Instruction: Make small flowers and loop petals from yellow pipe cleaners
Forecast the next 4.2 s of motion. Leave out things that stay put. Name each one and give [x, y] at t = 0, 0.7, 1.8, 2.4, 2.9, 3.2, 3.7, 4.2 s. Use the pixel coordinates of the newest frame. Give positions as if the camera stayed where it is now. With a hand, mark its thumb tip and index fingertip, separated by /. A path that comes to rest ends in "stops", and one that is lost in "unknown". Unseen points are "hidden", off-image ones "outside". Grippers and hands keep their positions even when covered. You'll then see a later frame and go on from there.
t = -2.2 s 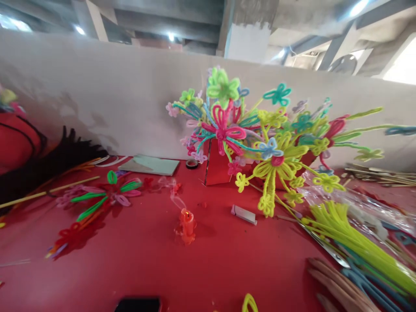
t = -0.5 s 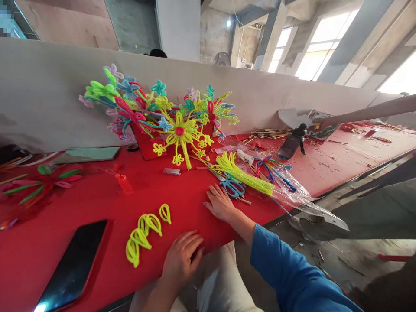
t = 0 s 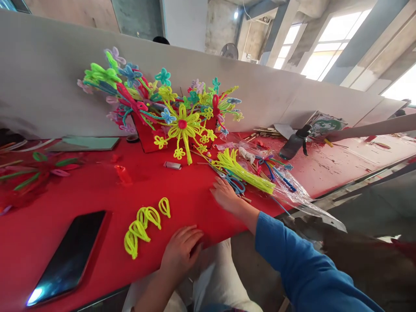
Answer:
left hand: [200, 242]/[205, 234] [200, 243]/[205, 236] [200, 243]/[205, 236] [199, 243]/[205, 237] [191, 229]/[193, 220] [191, 233]/[195, 229] [189, 235]/[191, 236] [186, 239]/[190, 240]
right hand: [214, 193]/[212, 193] [216, 193]/[217, 188] [211, 194]/[212, 190] [215, 193]/[213, 195] [203, 221]/[205, 219] [200, 233]/[195, 235] [198, 233]/[194, 239] [197, 236]/[194, 243]

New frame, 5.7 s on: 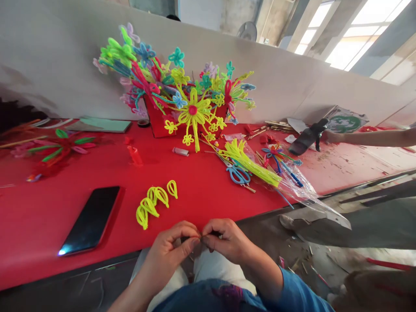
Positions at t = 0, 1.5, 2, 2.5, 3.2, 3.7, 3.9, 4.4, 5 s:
left hand: [199, 240]/[199, 249] [188, 250]/[190, 244] unknown
right hand: [204, 240]/[203, 246] [200, 241]/[192, 246] [197, 241]/[190, 248] [193, 245]/[188, 258] [182, 258]/[184, 274] [183, 247]/[183, 263] [183, 248]/[182, 261] [179, 248]/[178, 257] [179, 243]/[179, 252]

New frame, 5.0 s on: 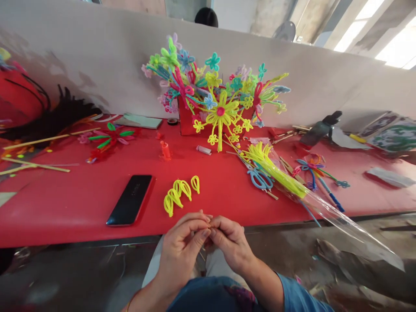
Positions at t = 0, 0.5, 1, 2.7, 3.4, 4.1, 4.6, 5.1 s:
left hand: [206, 228]/[210, 230] [203, 226]/[205, 228] [206, 227]/[209, 229] [208, 238]/[205, 243] [204, 222]/[203, 227] [206, 223]/[206, 229] [206, 225]/[207, 235] [207, 227]/[207, 239]
right hand: [209, 230]/[206, 238] [207, 227]/[199, 235] [209, 227]/[205, 237] [214, 239]/[210, 242] [210, 226]/[206, 231] [212, 226]/[208, 232] [213, 230]/[209, 232] [214, 232]/[210, 237]

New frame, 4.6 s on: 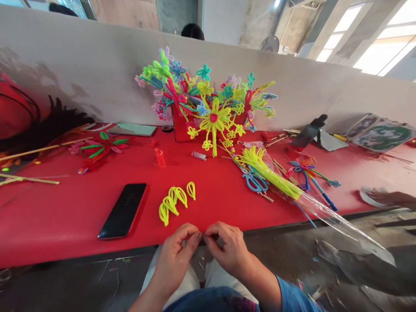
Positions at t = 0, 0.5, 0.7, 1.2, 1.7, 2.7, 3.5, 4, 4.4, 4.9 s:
single yellow pipe cleaner: [237, 162] [237, 162] [237, 162] [237, 162] [237, 162] [237, 162] [237, 162] [237, 162] [237, 162] [232, 153]
left hand: [202, 232]/[204, 242] [203, 234]/[204, 247] [203, 235]/[204, 248] [203, 235]/[206, 245] [204, 236]/[206, 244] [203, 235]/[204, 242] [195, 230]/[196, 232] [204, 221]/[204, 224] [209, 217]/[210, 220] [207, 219]/[208, 224]
right hand: [209, 237]/[205, 240] [210, 239]/[206, 245] [211, 240]/[207, 247] [211, 238]/[206, 241] [213, 237]/[209, 241] [212, 236]/[207, 240] [247, 220]/[244, 224] [274, 188]/[270, 186] [252, 166]/[250, 167] [234, 158]/[235, 156]

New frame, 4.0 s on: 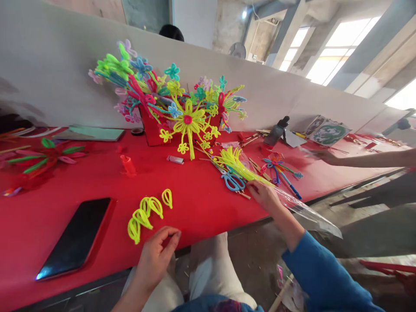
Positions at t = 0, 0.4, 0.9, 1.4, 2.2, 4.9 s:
single yellow pipe cleaner: [215, 164] [215, 164] [210, 156] [209, 154] [247, 129] hidden
left hand: [181, 233]/[182, 236] [187, 227]/[188, 229] [186, 229]/[187, 234] stops
right hand: [250, 187]/[246, 186] [229, 168]/[228, 169] [212, 161]/[214, 158] [209, 157]/[211, 155] [245, 133]/[244, 135] unknown

